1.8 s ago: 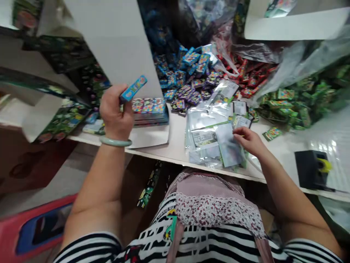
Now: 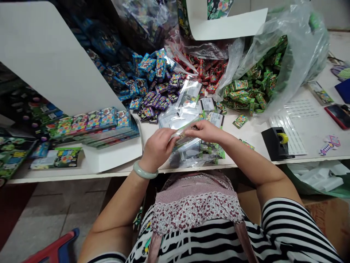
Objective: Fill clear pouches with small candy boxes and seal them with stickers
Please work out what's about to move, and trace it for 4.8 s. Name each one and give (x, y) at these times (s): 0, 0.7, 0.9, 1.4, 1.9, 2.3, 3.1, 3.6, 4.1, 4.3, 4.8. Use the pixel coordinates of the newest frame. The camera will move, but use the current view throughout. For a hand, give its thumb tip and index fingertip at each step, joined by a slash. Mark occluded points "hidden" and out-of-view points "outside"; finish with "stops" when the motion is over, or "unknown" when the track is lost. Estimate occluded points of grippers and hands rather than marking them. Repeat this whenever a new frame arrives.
clear pouch with black and green print: (188, 131) (182, 136) (182, 141) (189, 156) (183, 163) (184, 163) (183, 164) (186, 160) (186, 159) (186, 159) (193, 160)
small green candy box: (247, 145) (247, 145) (247, 145) (247, 145) (247, 145) (247, 145) (247, 145) (243, 148) (241, 152) stops
left hand: (178, 139)/(178, 134) (174, 136)/(176, 133) (179, 143)/(180, 140) (179, 139)/(172, 128) (172, 145)/(172, 146) (173, 147)/(170, 146) (175, 152)/(174, 149) (176, 147)/(173, 143) unknown
right hand: (186, 135)/(185, 135) (188, 133)/(189, 132) (189, 147)/(194, 144) (196, 147)/(200, 129) (191, 146)/(190, 145) (184, 147)/(187, 146) (190, 151)/(188, 148) (241, 151)/(246, 144) (246, 141)/(244, 139) (239, 141)/(238, 142) (209, 141)/(211, 143)

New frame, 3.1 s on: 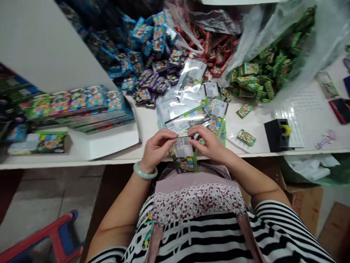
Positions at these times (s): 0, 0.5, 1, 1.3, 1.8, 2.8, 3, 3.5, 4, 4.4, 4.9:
clear pouch with black and green print: (184, 153) (186, 150) (186, 149) (186, 149) (195, 150) (191, 152) (185, 146) (166, 120) (173, 122) (177, 124) (177, 125)
small green candy box: (244, 110) (244, 110) (244, 110) (244, 110) (244, 110) (244, 110) (244, 110) (241, 111) (242, 113) (243, 118) (209, 116)
small green candy box: (246, 137) (243, 139) (239, 142) stops
right hand: (191, 141)/(189, 138) (241, 142)/(246, 135) (247, 131)/(245, 129) (239, 132)/(238, 132) (214, 131)/(216, 133) (190, 128)/(187, 127) (216, 116)/(212, 112) (238, 117)/(239, 114) (239, 117)/(241, 104) (240, 125)/(240, 117) (210, 128)/(205, 114)

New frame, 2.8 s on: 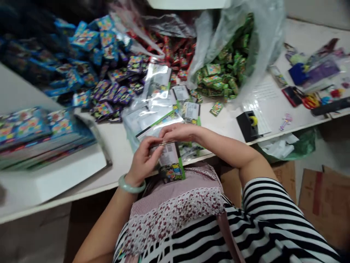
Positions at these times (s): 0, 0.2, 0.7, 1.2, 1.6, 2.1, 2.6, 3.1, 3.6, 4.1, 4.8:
clear pouch with black and green print: (171, 161) (162, 158) (138, 133) (147, 134) (153, 134) (151, 136) (153, 143) (157, 146) (152, 144) (160, 145) (150, 140)
small green candy box: (217, 109) (217, 109) (216, 109) (216, 111) (218, 116) (181, 123) (184, 130) (185, 140) (185, 141) (184, 136) hidden
left hand: (162, 148)/(161, 143) (143, 145)/(141, 140) (121, 135)/(107, 135) unknown
right hand: (165, 137)/(163, 137) (191, 119)/(187, 116) (214, 116)/(215, 113) (214, 116)/(214, 103) (217, 124)/(216, 115) (185, 134)/(176, 121) (188, 140)/(180, 131) (190, 149)/(182, 140) (191, 152)/(181, 143) (187, 146)/(177, 138) (175, 106)/(170, 102)

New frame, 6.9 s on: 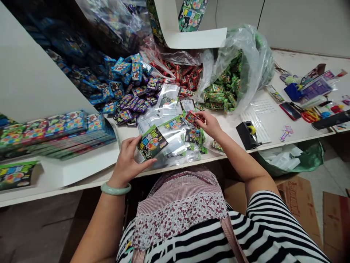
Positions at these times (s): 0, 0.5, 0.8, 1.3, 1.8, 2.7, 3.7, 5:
clear pouch with black and green print: (150, 144) (154, 148) (155, 149) (165, 153) (158, 142) (141, 139) (155, 145) (161, 145)
small red candy box: (191, 118) (195, 127) (194, 127) (190, 147) hidden hidden hidden hidden
small purple candy box: hidden hidden hidden hidden hidden (171, 117) (187, 127) hidden
left hand: (156, 158)/(143, 134) (159, 164)/(148, 140) (162, 164)/(151, 140) (168, 167)/(163, 140) (165, 158)/(155, 133) (148, 152)/(132, 130) (159, 162)/(146, 137) (166, 160)/(154, 135)
right hand: (196, 121)/(193, 116) (197, 135)/(191, 121) (194, 136)/(187, 122) (193, 155)/(179, 145) (174, 139)/(166, 132) (177, 120)/(180, 119) (184, 139)/(177, 122) (176, 152)/(174, 142)

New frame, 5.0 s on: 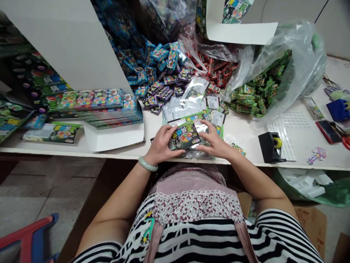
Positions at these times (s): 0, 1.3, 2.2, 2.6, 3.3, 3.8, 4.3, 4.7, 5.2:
clear pouch with black and green print: (183, 137) (156, 127) (175, 132) (181, 137) (191, 147) (188, 155) (188, 151) stops
small blue candy box: hidden (191, 104) (205, 126) (202, 133) hidden hidden hidden hidden hidden
left hand: (184, 151)/(179, 125) (158, 138)/(150, 119) (175, 146)/(171, 121) (182, 150)/(181, 126) (186, 138)/(181, 126) (183, 150)/(181, 136) (181, 147)/(179, 135) (179, 135)/(179, 136) (183, 135)/(180, 134)
right hand: (196, 147)/(195, 136) (196, 107)/(197, 101) (205, 136)/(196, 117) (200, 142)/(191, 125) (199, 135)/(193, 126) (192, 143)/(189, 140) (198, 142)/(202, 131) (197, 136)/(195, 136) (192, 136)/(195, 135)

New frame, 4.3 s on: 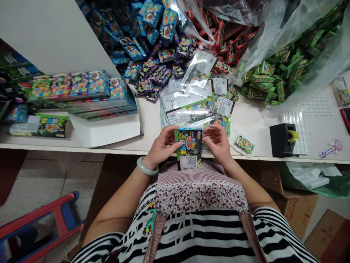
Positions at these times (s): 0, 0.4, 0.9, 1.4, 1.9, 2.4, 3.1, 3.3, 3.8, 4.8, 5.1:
clear pouch with black and green print: (189, 148) (189, 149) (188, 150) (185, 152) (185, 152) (188, 152) (187, 150) (189, 154) (192, 153) (198, 149) (198, 149)
white sticker sheet: (239, 146) (239, 146) (239, 146) (239, 146) (239, 146) (239, 146) (239, 146) (239, 146) (239, 146) (240, 137) (254, 121)
left hand: (182, 145)/(178, 131) (178, 132)/(178, 133) (183, 133)/(180, 132) (181, 135)/(174, 137) (183, 135)/(176, 137) (182, 133)/(180, 135) (178, 136)/(178, 130) (179, 140)/(179, 136) unknown
right hand: (201, 139)/(205, 125) (200, 133)/(197, 132) (194, 134)/(198, 133) (188, 135)/(195, 136) (195, 143)/(192, 140) (198, 140)/(197, 140) (196, 135)/(193, 133) (194, 137)/(193, 138) (241, 136)/(240, 131) (245, 146)/(247, 141) (245, 144)/(246, 141)

